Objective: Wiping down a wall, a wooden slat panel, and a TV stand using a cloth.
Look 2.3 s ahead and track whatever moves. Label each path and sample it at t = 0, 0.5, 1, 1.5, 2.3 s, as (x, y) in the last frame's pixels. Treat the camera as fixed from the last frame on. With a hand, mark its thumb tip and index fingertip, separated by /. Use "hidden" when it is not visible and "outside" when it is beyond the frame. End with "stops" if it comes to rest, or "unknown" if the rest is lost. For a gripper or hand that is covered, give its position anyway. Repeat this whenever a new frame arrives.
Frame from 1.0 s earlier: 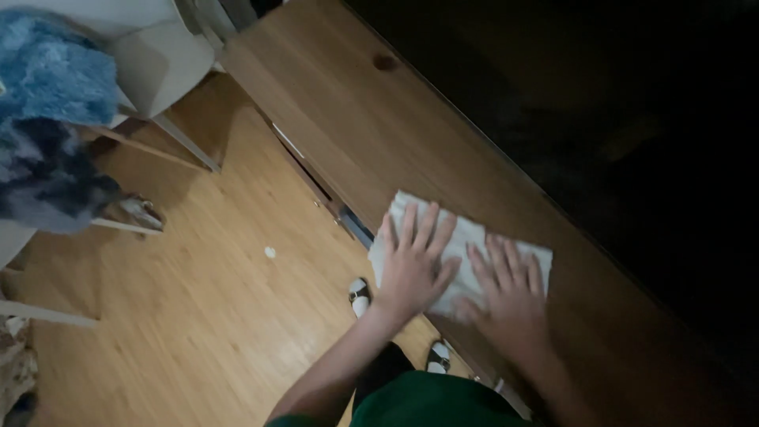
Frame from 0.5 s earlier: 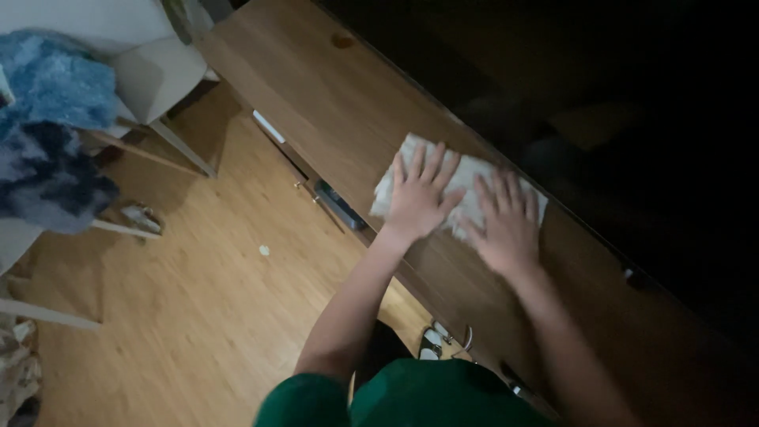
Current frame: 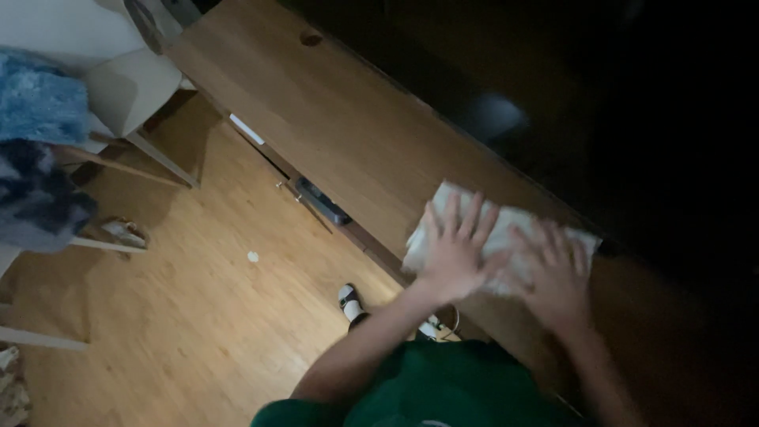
white cleaning cloth: (500, 242) (539, 295) (480, 266) (375, 195) (303, 102)
left hand: (509, 256)/(494, 205) (546, 311)/(533, 252) (488, 286)/(467, 230) (382, 203)/(362, 162) (301, 111)/(280, 83)
right hand: (499, 274)/(516, 227) (536, 333)/(558, 287) (480, 307)/(495, 259) (371, 237)/(385, 190) (303, 137)/(300, 94)

